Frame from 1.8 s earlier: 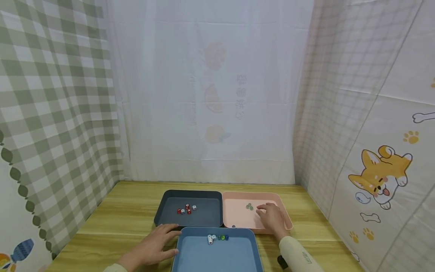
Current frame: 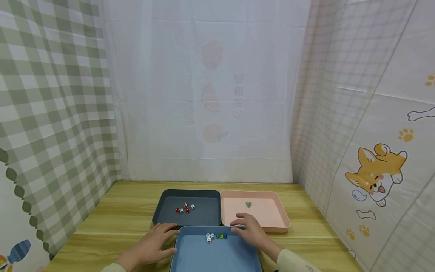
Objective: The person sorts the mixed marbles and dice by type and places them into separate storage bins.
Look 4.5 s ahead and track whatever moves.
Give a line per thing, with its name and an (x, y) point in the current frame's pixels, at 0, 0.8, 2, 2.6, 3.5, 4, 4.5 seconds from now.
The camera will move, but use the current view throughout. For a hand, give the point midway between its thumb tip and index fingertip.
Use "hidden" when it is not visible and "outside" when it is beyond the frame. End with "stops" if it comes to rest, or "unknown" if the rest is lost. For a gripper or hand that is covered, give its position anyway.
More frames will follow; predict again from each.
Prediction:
blue marble: (225, 236) (225, 236) (224, 236) (227, 230) (242, 216) (253, 209) (257, 209)
right hand: (235, 231) (231, 240) (229, 241) (231, 233) (247, 218) (258, 211) (262, 211)

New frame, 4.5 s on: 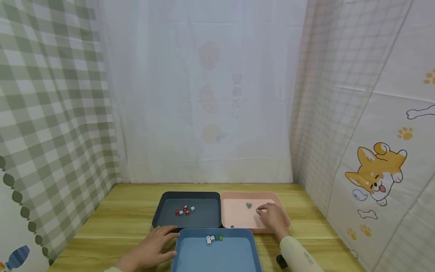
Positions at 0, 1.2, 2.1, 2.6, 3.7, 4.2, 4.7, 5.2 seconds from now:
blue marble: (257, 210) (249, 204) stops
right hand: (262, 212) (262, 206) (263, 208) (257, 210) (232, 229) (227, 240) (226, 243) (226, 245)

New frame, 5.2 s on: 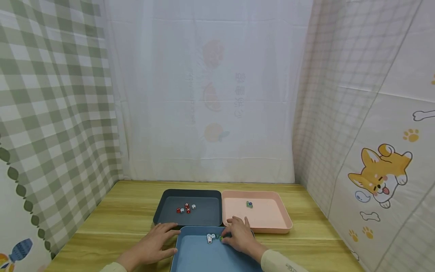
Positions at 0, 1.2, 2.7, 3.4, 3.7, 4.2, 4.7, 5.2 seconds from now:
yellow-green marble: (221, 239) (224, 233) (250, 208) (252, 208) (248, 204) stops
right hand: (226, 244) (228, 238) (257, 211) (261, 211) (262, 208) (265, 208) (264, 209) (256, 210)

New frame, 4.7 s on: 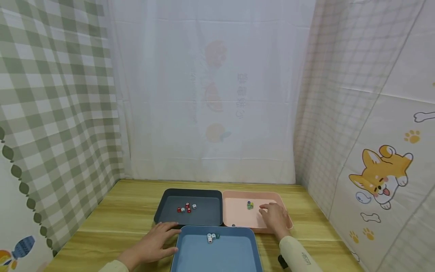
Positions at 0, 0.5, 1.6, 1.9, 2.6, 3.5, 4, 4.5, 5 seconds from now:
clear greenish marble: (217, 236) (217, 236) (217, 236) (217, 236) (217, 236) (220, 237) (223, 232) (227, 224) (238, 217)
right hand: (265, 211) (257, 211) (227, 228) (224, 237) (222, 241) (224, 241) (227, 236) (233, 227) (243, 220)

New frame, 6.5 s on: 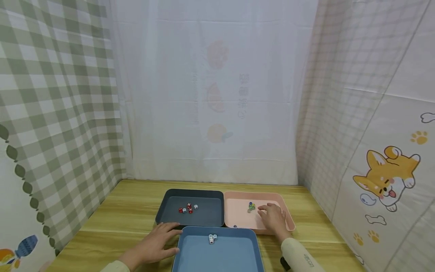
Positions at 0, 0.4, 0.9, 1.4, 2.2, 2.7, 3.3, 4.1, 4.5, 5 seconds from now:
right hand: (264, 213) (262, 215) (257, 218) (255, 223) (256, 236) stops

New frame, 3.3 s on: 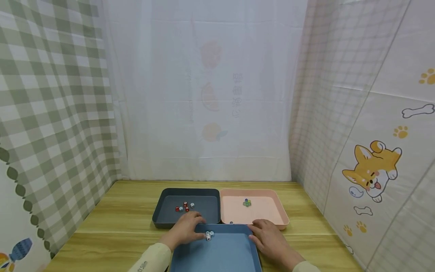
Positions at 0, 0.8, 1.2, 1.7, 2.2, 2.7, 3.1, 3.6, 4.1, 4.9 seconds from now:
white die: (208, 237) (208, 237) (208, 238) (206, 240) (207, 240) (201, 225) (187, 211) (177, 198) (179, 200) (178, 204)
left hand: (210, 234) (211, 240) (210, 242) (210, 244) (211, 245) (204, 231) (189, 215) (178, 202) (180, 204) (182, 199)

